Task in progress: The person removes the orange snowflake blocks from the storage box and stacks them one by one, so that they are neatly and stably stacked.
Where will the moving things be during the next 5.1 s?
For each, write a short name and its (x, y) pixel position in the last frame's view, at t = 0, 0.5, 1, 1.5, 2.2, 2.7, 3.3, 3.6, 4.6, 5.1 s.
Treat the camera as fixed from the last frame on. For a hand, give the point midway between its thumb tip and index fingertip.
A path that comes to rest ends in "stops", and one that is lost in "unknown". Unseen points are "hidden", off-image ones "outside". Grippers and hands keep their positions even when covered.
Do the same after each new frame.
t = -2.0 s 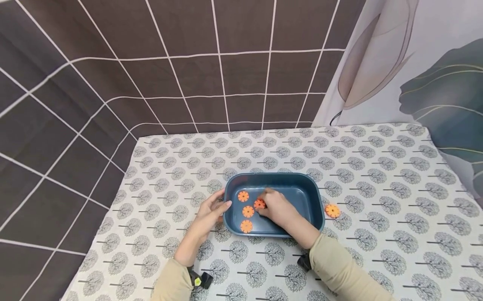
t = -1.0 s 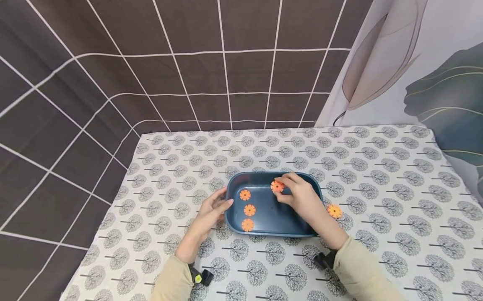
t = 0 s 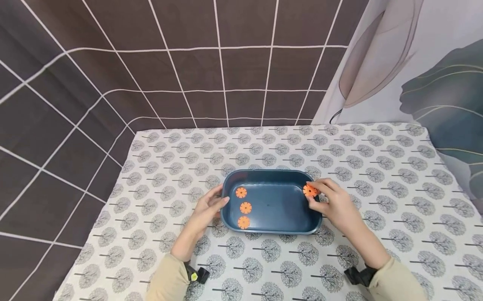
orange snowflake block: (310, 191) (326, 195) (331, 204) (331, 207) stops
right hand: (312, 192) (327, 198) (333, 206) (333, 211) (333, 211) (333, 210) (334, 201) (327, 193) (285, 189) (268, 199)

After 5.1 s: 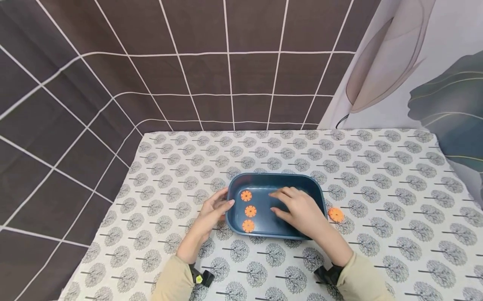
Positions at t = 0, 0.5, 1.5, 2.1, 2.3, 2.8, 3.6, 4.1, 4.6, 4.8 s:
orange snowflake block: (248, 226) (248, 226) (247, 225) (247, 225) (246, 224) (245, 221) (248, 213) (258, 214) (279, 215) (285, 214)
right hand: (273, 203) (259, 214) (248, 227) (248, 225) (248, 225) (248, 225) (248, 215) (257, 217) (278, 217) (285, 216)

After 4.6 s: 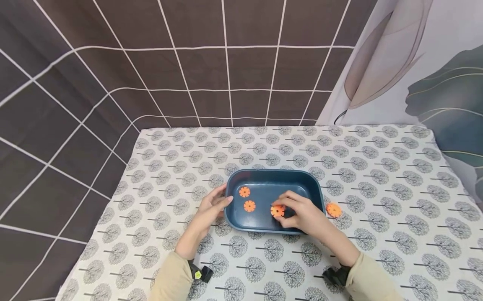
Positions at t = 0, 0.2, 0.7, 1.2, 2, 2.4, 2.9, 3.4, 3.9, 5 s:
orange snowflake block: (278, 211) (284, 210) (302, 204) (314, 204) (339, 207) (341, 208) (337, 209) stops
right hand: (277, 213) (284, 212) (302, 207) (314, 206) (340, 210) (342, 210) (340, 212) (338, 212) (337, 212) (339, 205)

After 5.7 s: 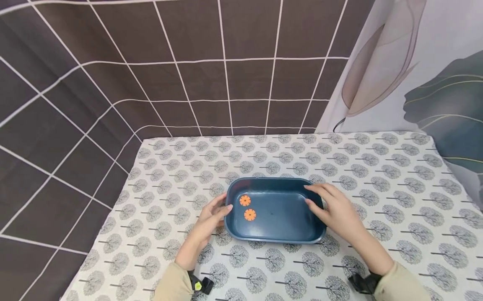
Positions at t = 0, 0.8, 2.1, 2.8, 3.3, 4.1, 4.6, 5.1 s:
orange snowflake block: (250, 215) (250, 215) (249, 214) (251, 214) (250, 214) (255, 209) (260, 209) (273, 209)
right hand: (309, 195) (273, 189) (247, 215) (251, 217) (250, 217) (254, 212) (258, 212) (272, 212)

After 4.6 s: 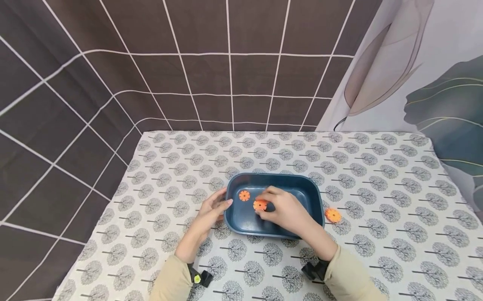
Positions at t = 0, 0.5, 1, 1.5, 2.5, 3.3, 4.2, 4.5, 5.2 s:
orange snowflake block: (260, 205) (273, 205) (298, 202) (316, 205) (338, 209) (334, 214) stops
right hand: (259, 208) (272, 208) (298, 205) (318, 207) (340, 214) (337, 218) (333, 208) (331, 203) (309, 190)

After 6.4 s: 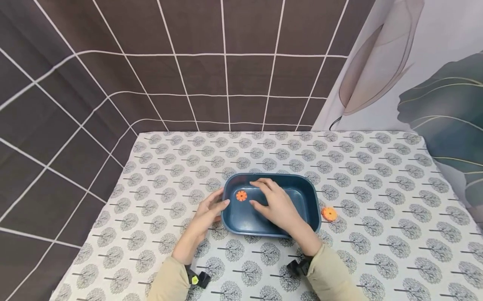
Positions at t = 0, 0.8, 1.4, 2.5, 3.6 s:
orange snowflake block: (241, 196) (241, 196) (238, 195) (241, 202) (239, 208)
right hand: (253, 193) (239, 197) (239, 199) (243, 203) (238, 210)

